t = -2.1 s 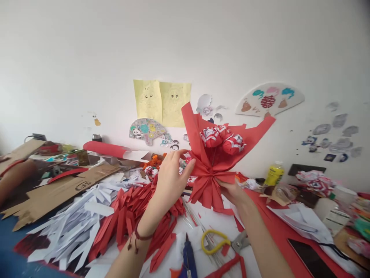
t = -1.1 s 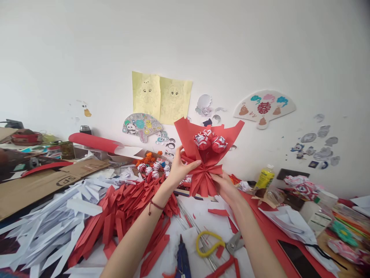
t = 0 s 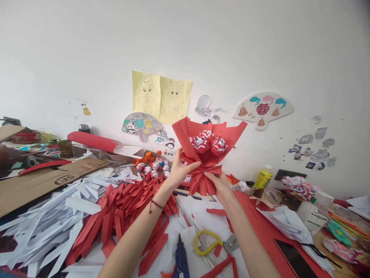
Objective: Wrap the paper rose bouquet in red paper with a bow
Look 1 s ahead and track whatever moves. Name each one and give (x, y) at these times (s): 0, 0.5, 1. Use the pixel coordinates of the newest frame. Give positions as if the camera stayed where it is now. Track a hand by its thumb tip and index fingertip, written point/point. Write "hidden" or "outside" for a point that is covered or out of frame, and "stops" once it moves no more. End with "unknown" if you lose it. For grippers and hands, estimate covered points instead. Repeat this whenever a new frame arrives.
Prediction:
right hand: (204, 171)/(205, 166) (202, 181)/(200, 170) (202, 180)/(204, 169)

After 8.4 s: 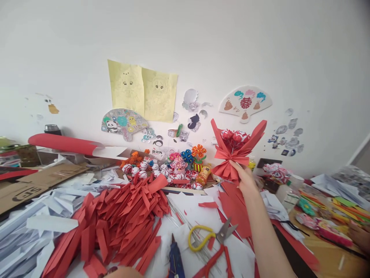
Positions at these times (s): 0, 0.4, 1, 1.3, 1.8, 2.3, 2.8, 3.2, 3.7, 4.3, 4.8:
red-wrapped paper rose bouquet: (233, 151) (242, 148) (267, 151) (271, 153) (268, 152) (272, 155) (274, 157) (273, 159) (271, 158) (263, 156) (240, 156)
small orange drink bottle: (203, 176) (203, 176) (211, 171) (209, 170) (215, 157) (212, 157) (210, 157) (210, 156) (210, 156) (214, 156) (211, 157)
right hand: (230, 161)/(231, 159) (238, 158)/(241, 157) (261, 158)/(265, 156) (263, 160)/(269, 159) (262, 160)/(267, 159) (264, 162)/(271, 161) (267, 164)/(274, 164) (266, 165)/(273, 165) (265, 165)/(272, 163) (257, 164)/(265, 162) (234, 163)/(237, 161)

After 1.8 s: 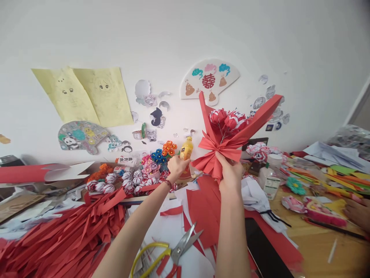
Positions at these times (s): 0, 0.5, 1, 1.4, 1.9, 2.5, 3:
red-wrapped paper rose bouquet: (224, 139) (231, 141) (234, 143) (234, 145) (234, 144) (225, 143) (200, 149)
small orange drink bottle: (186, 153) (185, 153) (185, 152) (185, 152) (185, 151) (185, 152) (178, 155)
left hand: (187, 160)/(181, 162) (188, 159)/(184, 157) (188, 158)/(183, 156) (188, 159)/(184, 157) (189, 160)/(185, 158) (189, 160)/(185, 158) (108, 156)/(122, 154)
right hand: (217, 151)/(226, 147) (222, 151)/(233, 148) (226, 153)/(237, 151) (227, 154)/(237, 152) (227, 154)/(237, 150) (218, 154)/(229, 149) (193, 159)/(201, 155)

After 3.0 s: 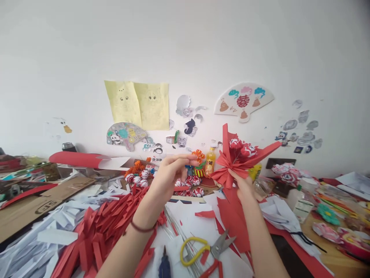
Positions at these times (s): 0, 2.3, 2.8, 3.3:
red-wrapped paper rose bouquet: (236, 161) (212, 166) (208, 167) hidden
small red paper scrap: hidden (133, 182) (115, 203) (108, 200)
left hand: (189, 160)/(196, 159) (130, 158)/(140, 158) (117, 169)/(122, 167) (105, 166)/(109, 164)
right hand: (229, 169)/(234, 166) (215, 176)/(219, 168) (215, 178)/(217, 175) unknown

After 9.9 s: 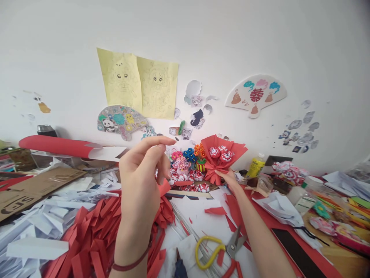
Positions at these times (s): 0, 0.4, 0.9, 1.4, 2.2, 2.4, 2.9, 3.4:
red-wrapped paper rose bouquet: (220, 159) (219, 160) (216, 160) (217, 158) (245, 159) (269, 150) (315, 137) outside
small red paper scrap: (164, 188) (164, 187) (164, 187) (162, 187) (238, 202) (279, 268) hidden hidden
left hand: (163, 146)/(174, 144) (164, 147)/(174, 143) (163, 146)/(174, 143) (161, 145)/(172, 142) (231, 198)/(251, 205) outside unknown
right hand: (221, 166)/(220, 165) (219, 170)/(218, 168) (218, 172)/(217, 170) (219, 170)/(218, 168) (246, 171)/(242, 170) (265, 167)/(264, 166) (316, 169)/(300, 165) outside/(360, 197)

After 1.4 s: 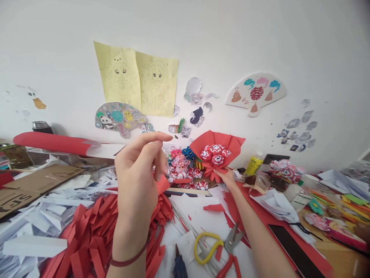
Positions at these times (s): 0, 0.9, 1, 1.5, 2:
red-wrapped paper rose bouquet: (216, 156) (244, 157) (268, 148) (315, 135) outside
small red paper scrap: (162, 185) (239, 199) (279, 264) hidden hidden
left hand: (162, 142)/(173, 139) (233, 196)/(252, 202) outside unknown
right hand: (217, 168)/(217, 166) (245, 170)/(241, 168) (264, 165)/(262, 164) (316, 167)/(300, 163) outside/(360, 195)

